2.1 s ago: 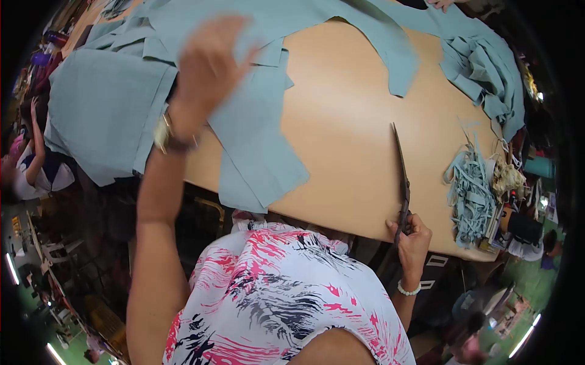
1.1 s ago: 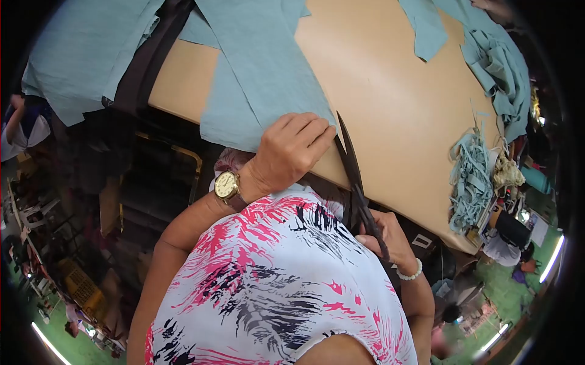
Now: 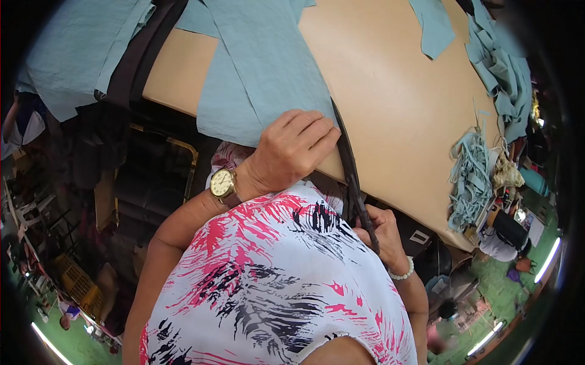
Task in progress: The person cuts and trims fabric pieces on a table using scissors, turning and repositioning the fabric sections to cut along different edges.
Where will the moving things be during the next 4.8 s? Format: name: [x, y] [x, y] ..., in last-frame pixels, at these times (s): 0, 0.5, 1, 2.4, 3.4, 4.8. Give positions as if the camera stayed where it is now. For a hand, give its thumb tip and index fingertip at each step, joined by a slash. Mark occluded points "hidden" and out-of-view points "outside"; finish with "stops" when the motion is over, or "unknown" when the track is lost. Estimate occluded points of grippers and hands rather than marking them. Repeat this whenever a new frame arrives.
large black tailor scissors: [353, 181] [354, 175] [347, 169] [346, 161] [342, 155] [340, 141]
large teal fabric garment panel: [263, 41] [263, 39] [259, 43] [256, 31] [251, 27] hidden
left hand: [322, 143]/[332, 129] [315, 143]/[324, 131] [314, 151]/[323, 138] [313, 157]/[322, 146] [311, 169]/[322, 159] unknown
right hand: [344, 233]/[362, 231] [351, 235]/[362, 226] [341, 227]/[356, 217] [341, 224]/[355, 214] [333, 214]/[350, 212] [336, 201]/[352, 198]

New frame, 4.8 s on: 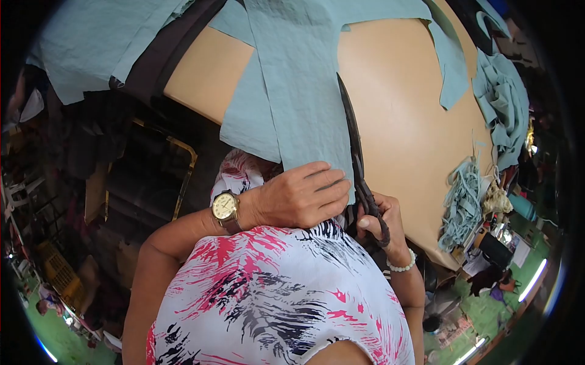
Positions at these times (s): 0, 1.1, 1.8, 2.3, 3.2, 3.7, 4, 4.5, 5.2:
large black tailor scissors: [358, 166] [355, 155] [352, 162] [367, 176] [365, 177] [362, 177] [357, 179] stops
large teal fabric garment panel: hidden [293, 37] [312, 8] [336, 0] [335, 15] [333, 21] [331, 23] [335, 32] [343, 32]
right hand: [352, 221]/[363, 218] [351, 213]/[353, 210] [346, 211]/[348, 218] [365, 227]/[365, 229] [365, 225]/[369, 230] [358, 221]/[362, 233] [352, 224]/[357, 235] [343, 229]/[351, 239] [342, 225]/[350, 236]

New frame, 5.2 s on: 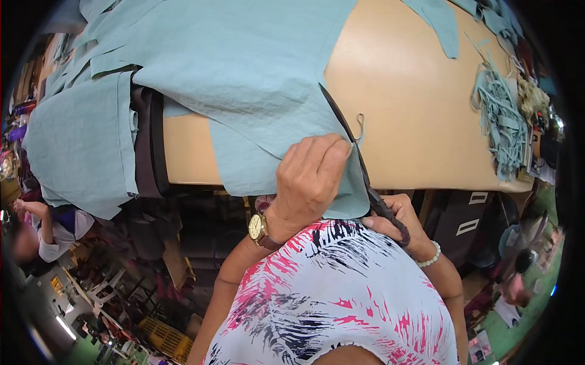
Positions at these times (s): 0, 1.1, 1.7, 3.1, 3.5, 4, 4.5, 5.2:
large black tailor scissors: [364, 172] [376, 142] [377, 138] [396, 144] [393, 145] [395, 148] [394, 152] [385, 153]
large teal fabric garment panel: [242, 55] [278, 42] [287, 43] [312, 55] [308, 55] [303, 57] [306, 59] [300, 65]
left hand: [341, 153]/[343, 145] [371, 161]/[364, 160] [378, 161]/[369, 159] [390, 163]/[385, 163] [386, 161]/[381, 165] [380, 160]/[380, 167] [382, 164]/[381, 169] [367, 159]/[366, 169]
right hand: [365, 221]/[379, 228] [384, 216]/[389, 225] [382, 213]/[384, 221] [392, 208]/[388, 215] [389, 209]/[385, 216] [394, 208]/[381, 207] [388, 203]/[381, 212] [372, 207]/[370, 217]

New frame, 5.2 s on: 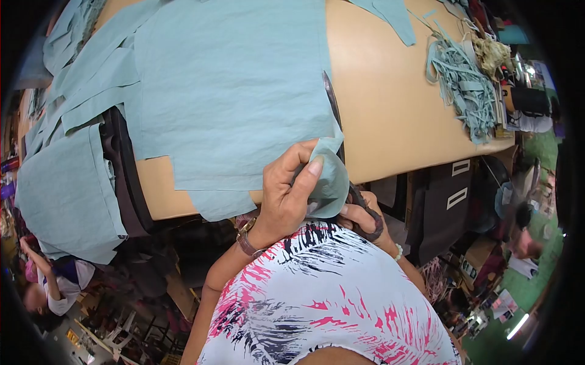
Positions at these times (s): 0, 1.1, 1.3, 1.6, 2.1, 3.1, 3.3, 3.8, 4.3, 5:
large black tailor scissors: [342, 151] [346, 153] [368, 139] [374, 131] [363, 133] [378, 177] [370, 158] [363, 136] [364, 136] [367, 141]
large teal fabric garment panel: [235, 91] [247, 73] [256, 61] [245, 57] [251, 54] [232, 120] [227, 118] [222, 119] [223, 115] [224, 112]
left hand: [316, 162]/[320, 172] outside outside outside outside [329, 142]/[317, 113] [332, 135]/[321, 123] [329, 132]/[318, 123] [332, 130]/[323, 127] [334, 136]/[322, 131]
right hand: [339, 205]/[340, 214] [353, 194]/[363, 211] [380, 179]/[388, 197] [388, 164]/[398, 186] [373, 174]/[381, 189] [397, 218]/[400, 219] [390, 200]/[394, 203] [400, 171]/[397, 187] [399, 173]/[397, 186] [389, 184]/[396, 191]

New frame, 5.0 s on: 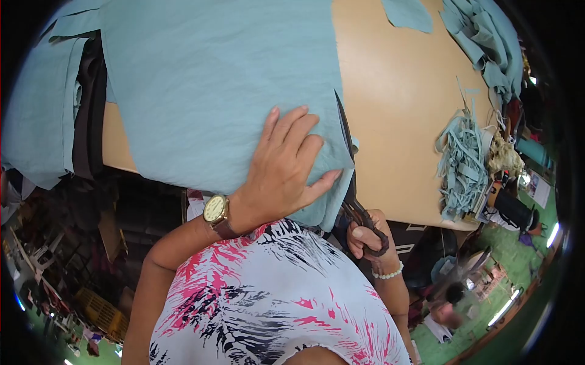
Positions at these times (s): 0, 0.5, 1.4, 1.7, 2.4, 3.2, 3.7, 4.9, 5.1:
large black tailor scissors: [352, 178] [351, 158] [346, 150] [347, 149] [344, 125] [346, 124] [345, 118] [342, 112] [343, 110]
large teal fabric garment panel: [224, 82] [220, 79] [215, 77] [214, 74] [211, 61] [212, 57] [212, 55] stops
left hand: [325, 162]/[316, 153] [322, 183]/[312, 180] [319, 179]/[310, 175] stops
right hand: [353, 229]/[356, 237] [367, 215]/[355, 220] [356, 202]/[352, 215] [364, 205]/[352, 215] [360, 171]/[351, 187] [354, 170]/[354, 185] [351, 160]/[353, 177] [349, 154]/[350, 171] [349, 153]/[350, 170]

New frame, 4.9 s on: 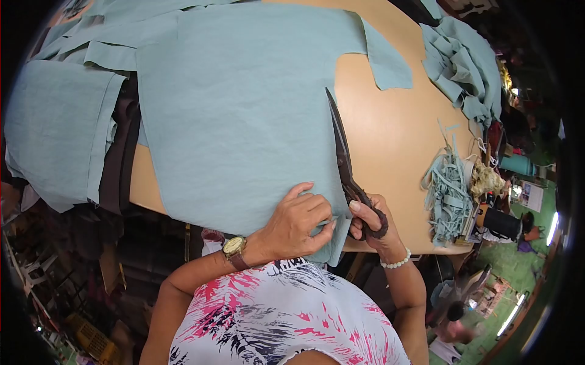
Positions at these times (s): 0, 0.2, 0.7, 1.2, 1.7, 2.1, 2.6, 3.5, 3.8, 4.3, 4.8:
large black tailor scissors: [345, 169] [346, 167] [344, 167] [349, 171] [351, 168] [349, 157] [347, 153] [345, 151] [343, 143] [332, 146] [327, 135]
large teal fabric garment panel: [242, 116] [241, 116] [241, 117] [242, 118] hidden hidden hidden [239, 105] [240, 101] [241, 90] hidden
left hand: [329, 223]/[323, 222] [329, 224]/[323, 222] [329, 225]/[324, 222] [289, 144]/[282, 103] unknown
right hand: [351, 201]/[352, 214] [351, 201]/[352, 213] [350, 201]/[353, 216] [355, 200]/[359, 215] [366, 196]/[366, 217] [367, 186]/[366, 212] [362, 182]/[363, 206] [353, 182]/[358, 201] [351, 175]/[357, 195] [332, 186]/[343, 199] [329, 173]/[335, 190]

